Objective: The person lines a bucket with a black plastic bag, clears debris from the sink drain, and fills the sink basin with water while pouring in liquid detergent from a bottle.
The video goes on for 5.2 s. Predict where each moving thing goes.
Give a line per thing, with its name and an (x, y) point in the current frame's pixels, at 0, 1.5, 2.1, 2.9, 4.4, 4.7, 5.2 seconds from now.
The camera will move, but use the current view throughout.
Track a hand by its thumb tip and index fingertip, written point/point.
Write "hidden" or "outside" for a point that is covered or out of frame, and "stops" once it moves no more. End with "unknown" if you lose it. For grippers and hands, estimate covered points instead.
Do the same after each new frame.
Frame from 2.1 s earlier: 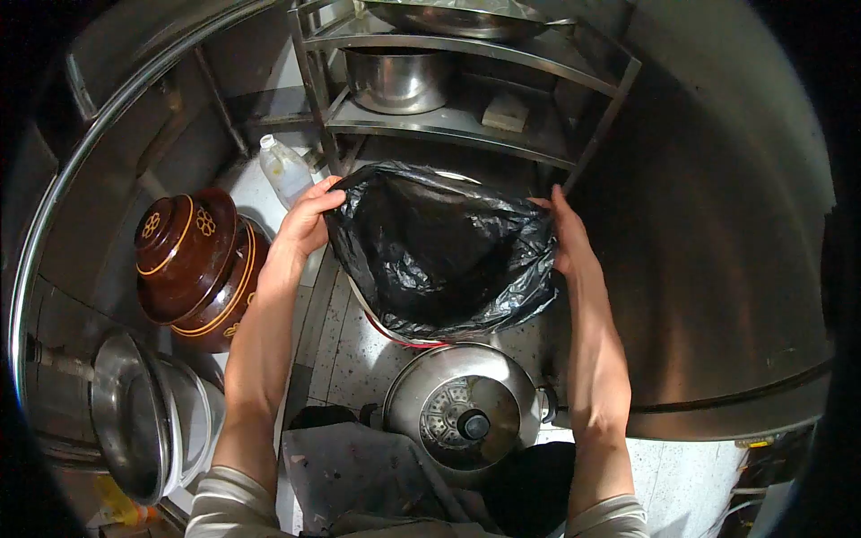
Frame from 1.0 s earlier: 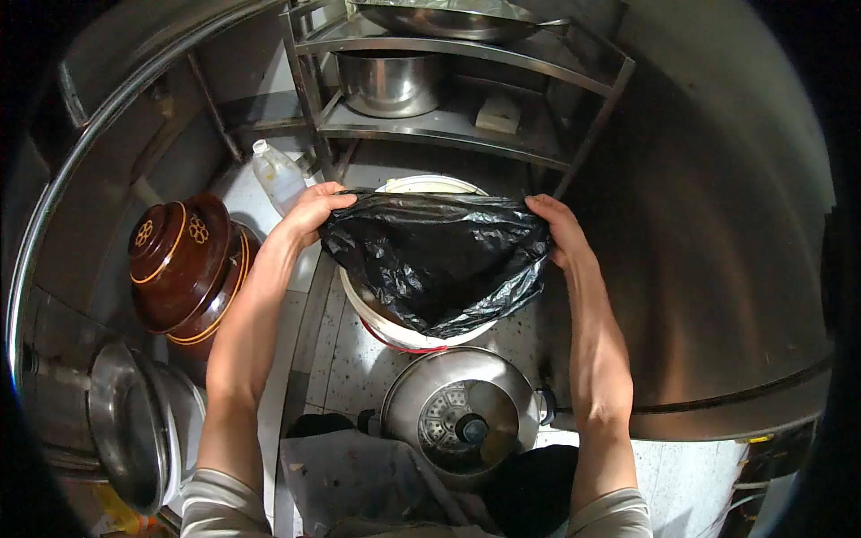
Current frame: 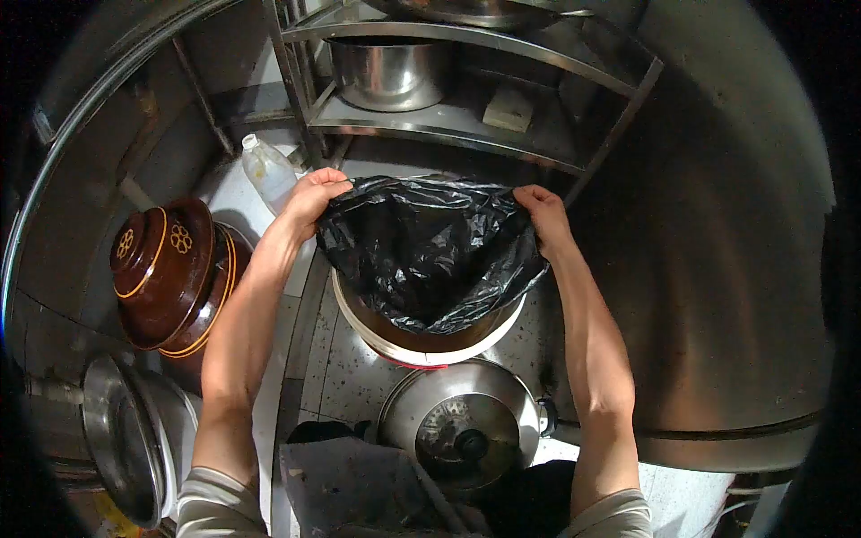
black plastic bag: (430, 252) (434, 248) (429, 258) (427, 255) (406, 283) stops
left hand: (352, 184)/(348, 181) (330, 231)/(335, 223) (359, 278)/(365, 258) (350, 272)/(347, 259) unknown
right hand: (515, 190)/(512, 196) (532, 252)/(539, 245) (518, 292)/(516, 274) (528, 315)/(522, 287) outside unknown

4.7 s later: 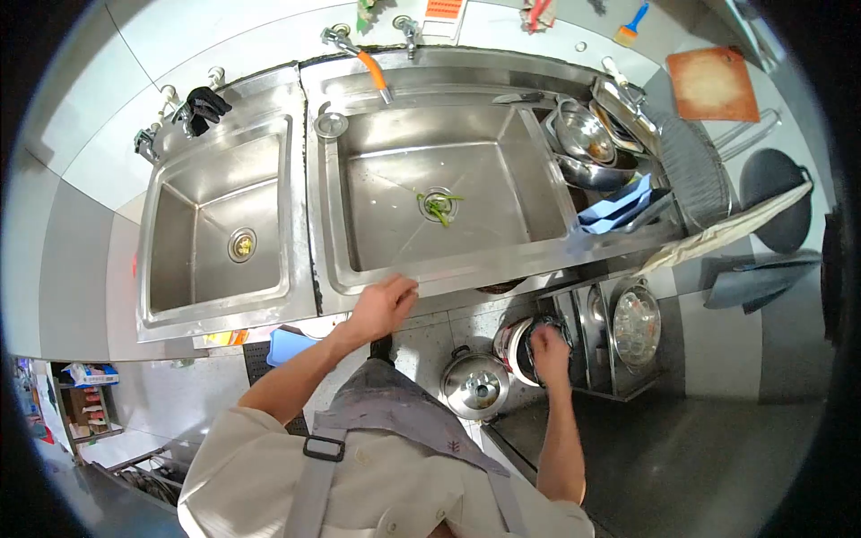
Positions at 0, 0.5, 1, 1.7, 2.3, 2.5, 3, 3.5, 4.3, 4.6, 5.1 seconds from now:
bunch of green vegetable scraps: (437, 207) (437, 207) (428, 217) (434, 211) (423, 205) (422, 205) (428, 220) (526, 199) (569, 345) hidden hidden
left hand: (412, 296)/(413, 289) (390, 253)/(386, 240) (394, 244)/(388, 236) (395, 243)/(387, 239) (395, 244)/(388, 242) (396, 244)/(388, 244) (397, 244)/(389, 246) (396, 247)/(392, 248) (396, 244)/(384, 243) (395, 247)/(388, 250) (401, 249)/(392, 250)
right hand: (534, 337)/(538, 330) (445, 209)/(449, 193) (425, 206)/(426, 197) (443, 218)/(449, 218) (415, 209)/(430, 204) (416, 210)/(427, 205) (421, 207)/(428, 206) (532, 183)/(531, 192) (600, 330)/(593, 335) (599, 342)/(597, 342) (571, 203)/(565, 198)

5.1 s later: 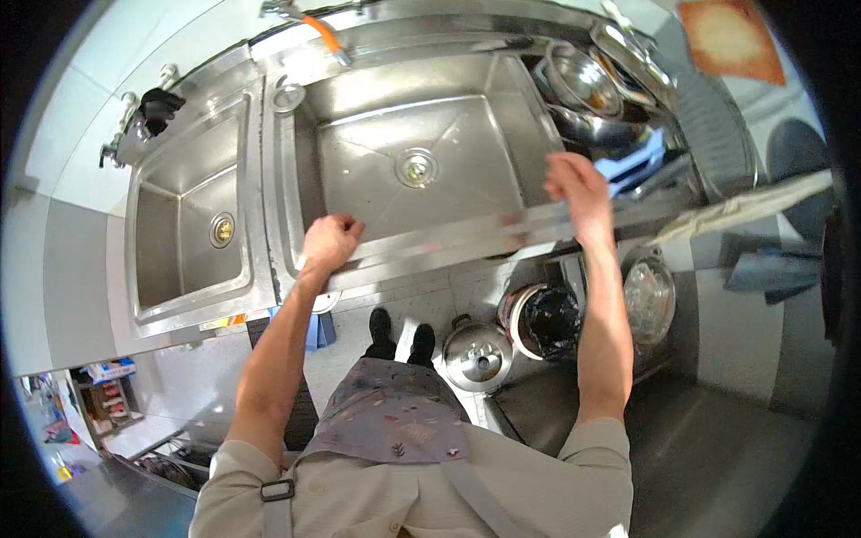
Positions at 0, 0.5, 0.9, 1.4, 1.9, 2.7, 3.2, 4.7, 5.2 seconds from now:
small pale food scraps: (417, 169) hidden hidden hidden (411, 173) (512, 173) hidden hidden hidden
left hand: (361, 226)/(354, 226) (360, 226)/(356, 230) (363, 225)/(357, 229) (363, 228)/(358, 232) (357, 225)/(351, 230) (359, 230)/(355, 235) (365, 230)/(358, 228) (165, 285)/(168, 291) (165, 285)/(166, 292)
right hand: (558, 164)/(551, 157) (417, 181)/(412, 166) (418, 182)/(413, 177) (416, 192)/(412, 178) (412, 182)/(409, 179) (515, 175)/(516, 168) (595, 317)/(597, 311) (215, 250)/(220, 240) (228, 248)/(229, 240)

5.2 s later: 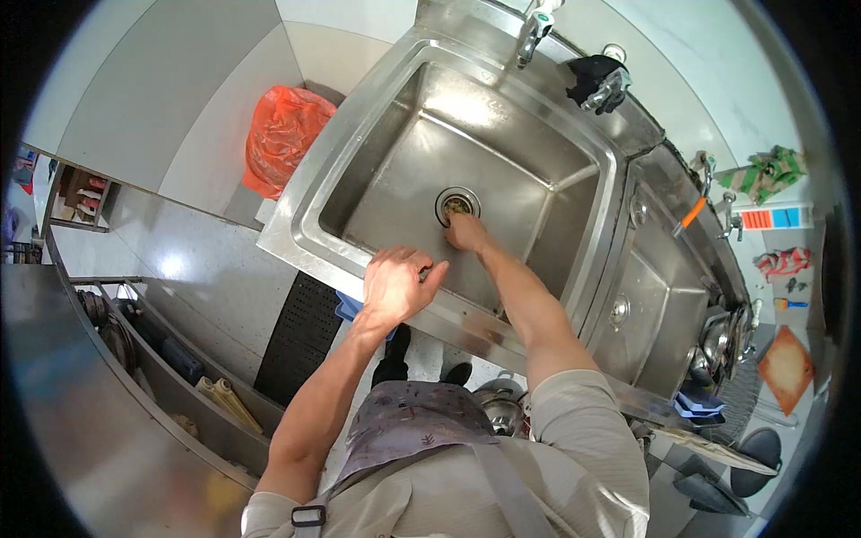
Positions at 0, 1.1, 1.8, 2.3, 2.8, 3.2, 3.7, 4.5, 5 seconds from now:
metal drain strainer basket: (457, 207) (640, 296) (632, 462) (581, 445) (628, 453) (685, 408) (588, 265) (461, 210) (461, 210)
left hand: (441, 265)/(427, 269) (447, 263)/(435, 258) (626, 408)/(639, 385) (625, 404)/(635, 377) (628, 411)/(640, 387) (624, 410)/(639, 399) (512, 317)/(506, 302) (505, 306)/(493, 306) (515, 309)/(502, 306)
right hand: (450, 233)/(454, 223) (639, 331)/(645, 328) (630, 470)/(630, 470) (584, 453)/(582, 449) (627, 460)/(626, 459) (677, 423)/(681, 421) (604, 301)/(604, 294) (525, 224)/(525, 226) (730, 228)/(728, 223)

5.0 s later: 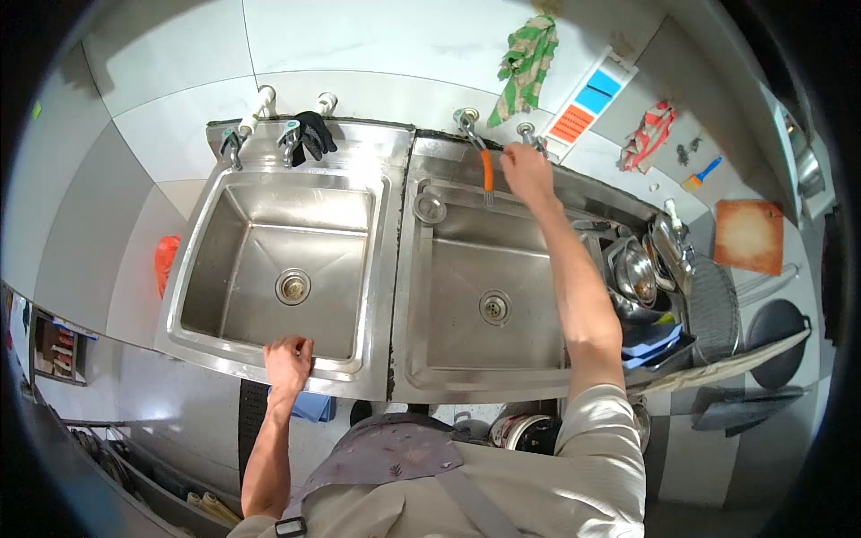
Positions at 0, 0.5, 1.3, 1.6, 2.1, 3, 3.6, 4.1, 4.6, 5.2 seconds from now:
left hand: (312, 342)/(306, 344) (340, 333)/(333, 339) stops
right hand: (505, 155)/(507, 153) (466, 149)/(475, 145) (451, 130)/(465, 123) (469, 113)/(486, 124) (483, 188)/(492, 189) (481, 182)/(486, 192) (469, 183)/(473, 193) (472, 183)/(480, 194) (476, 185)/(485, 192) (500, 193)/(504, 185)

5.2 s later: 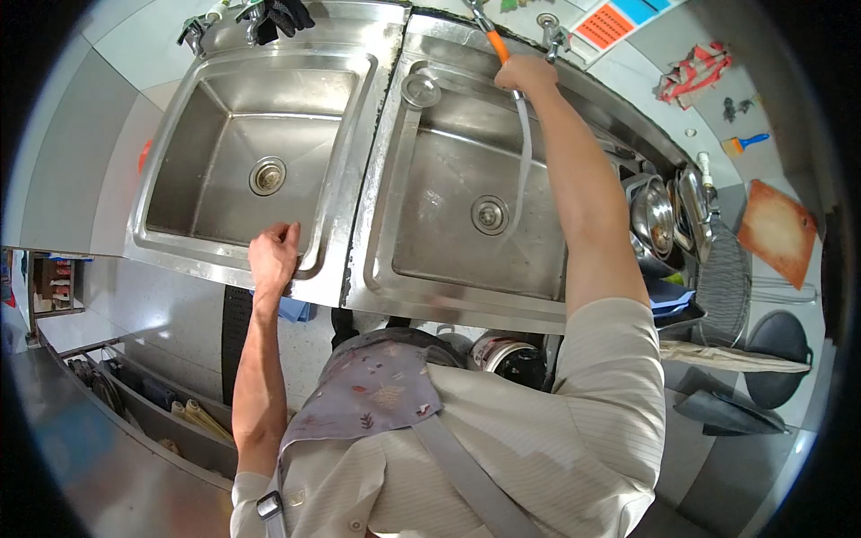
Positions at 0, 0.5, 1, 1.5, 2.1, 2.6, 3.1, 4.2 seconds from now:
right hand: (508, 82)/(514, 76) (514, 68)/(519, 66) (514, 66)/(519, 68) (515, 76)/(517, 73) (465, 70)/(466, 82) (487, 71)/(496, 79) (477, 74)/(481, 89) (432, 182)/(453, 175)

